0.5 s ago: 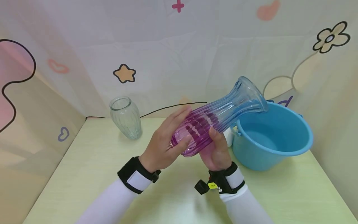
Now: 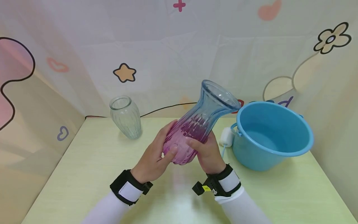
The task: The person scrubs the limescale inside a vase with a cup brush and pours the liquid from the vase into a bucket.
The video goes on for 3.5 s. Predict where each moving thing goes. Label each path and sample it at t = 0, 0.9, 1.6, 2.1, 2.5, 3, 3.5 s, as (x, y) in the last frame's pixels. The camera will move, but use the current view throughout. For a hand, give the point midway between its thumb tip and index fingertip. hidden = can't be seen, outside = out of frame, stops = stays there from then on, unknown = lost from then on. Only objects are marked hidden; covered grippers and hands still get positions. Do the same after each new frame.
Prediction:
blue and pink ribbed glass vase: (198, 123) (161, 144) (141, 153) (119, 151) (111, 150) (101, 146) (94, 140)
left hand: (180, 133) (170, 145) (153, 153) (133, 152) (124, 149) (115, 146) (107, 140)
right hand: (190, 126) (165, 149) (148, 154) (130, 152) (123, 151) (115, 147) (108, 143)

